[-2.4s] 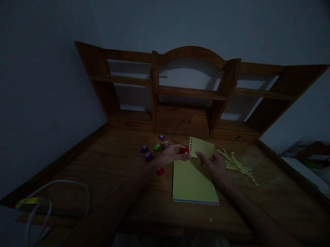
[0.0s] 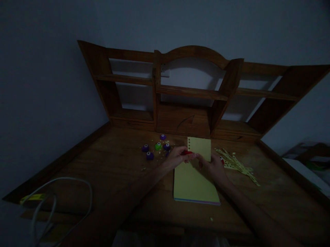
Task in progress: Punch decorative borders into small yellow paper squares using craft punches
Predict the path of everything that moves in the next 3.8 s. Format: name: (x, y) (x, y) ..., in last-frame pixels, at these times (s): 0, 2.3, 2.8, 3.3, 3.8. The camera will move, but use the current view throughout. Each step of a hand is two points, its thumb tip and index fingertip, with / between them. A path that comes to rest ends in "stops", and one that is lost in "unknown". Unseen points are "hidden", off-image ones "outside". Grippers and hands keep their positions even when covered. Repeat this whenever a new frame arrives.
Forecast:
red craft punch: (187, 153) (168, 138) (170, 142) (172, 144) (175, 147)
left hand: (197, 156)/(195, 155) (170, 131)/(169, 144) unknown
right hand: (198, 154)/(199, 160) (204, 152)/(206, 163) stops

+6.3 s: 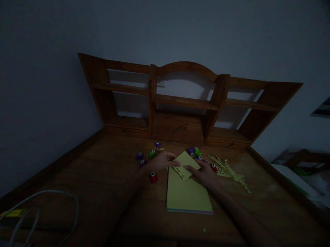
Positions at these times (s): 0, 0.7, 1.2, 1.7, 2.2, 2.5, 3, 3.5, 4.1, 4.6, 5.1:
small yellow paper square: (185, 165) (168, 140) (170, 141) (171, 141) (168, 142) (170, 141) (173, 142) (174, 142) (176, 143) stops
green craft punch: (196, 150) (196, 150) (193, 152) (189, 155) (185, 158) (182, 160) (185, 157) (188, 155) (187, 154) (185, 156) (184, 156)
left hand: (181, 165)/(180, 163) (172, 146)/(172, 140) (174, 149)/(175, 145) (174, 149)/(175, 149) (173, 148)/(174, 149) (174, 148)/(174, 149) (176, 150)/(175, 149) (173, 145)/(173, 151) (178, 151)/(178, 155) (178, 151)/(178, 153) (179, 150)/(178, 152)
right hand: (188, 166)/(188, 167) (201, 155)/(200, 153) (196, 148)/(195, 149) unknown

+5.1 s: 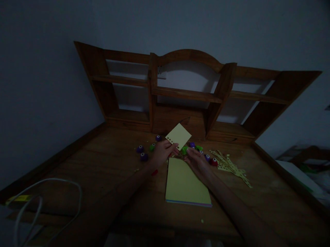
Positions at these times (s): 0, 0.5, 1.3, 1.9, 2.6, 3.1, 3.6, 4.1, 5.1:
small yellow paper square: (178, 137) (178, 136) (179, 137) (180, 138) (180, 138) (183, 142) (186, 140) stops
left hand: (179, 144)/(178, 146) (178, 143)/(177, 147) (179, 144)/(177, 147) (178, 145)/(177, 149) (178, 146)/(176, 153) (180, 149)/(177, 155) (180, 149)/(180, 153) (181, 152)/(181, 154) (181, 153)/(181, 156)

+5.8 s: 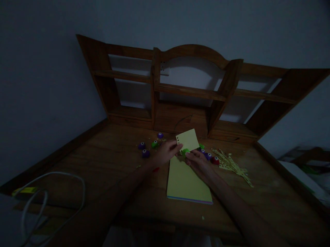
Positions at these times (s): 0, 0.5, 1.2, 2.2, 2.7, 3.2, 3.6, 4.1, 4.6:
small yellow paper square: (187, 141) (188, 142) (188, 142) (188, 140) (187, 142) (185, 139) (181, 137) stops
left hand: (182, 145)/(181, 151) (183, 145)/(179, 152) (183, 146)/(180, 153) (193, 159)/(194, 153) (186, 147)/(186, 155) (184, 144)/(185, 152) (180, 141)/(183, 146) stops
right hand: (186, 154)/(189, 156) (186, 155)/(188, 158) (186, 155)/(190, 159) (187, 157)/(188, 153) (183, 156)/(188, 159) (183, 157)/(184, 157) (182, 158)/(181, 154) (184, 156)/(183, 151) (184, 156)/(184, 150)

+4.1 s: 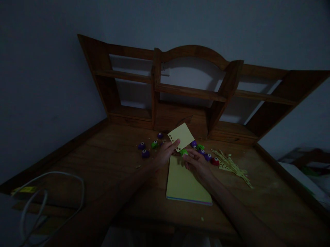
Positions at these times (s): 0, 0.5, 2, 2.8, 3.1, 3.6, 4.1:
small yellow paper square: (181, 137) (181, 137) (186, 144) (186, 143) (186, 143) (182, 139) (177, 134)
left hand: (179, 141)/(183, 147) (179, 141)/(182, 148) (184, 147)/(185, 156) (185, 149)/(187, 156) (186, 149)/(187, 155) (181, 143)/(183, 149) (178, 139)/(180, 144)
right hand: (184, 156)/(183, 151) (184, 156)/(184, 151) (185, 156)/(191, 160) (186, 155)/(192, 158) (186, 155)/(192, 160) (184, 157)/(184, 154) (183, 157)/(183, 156)

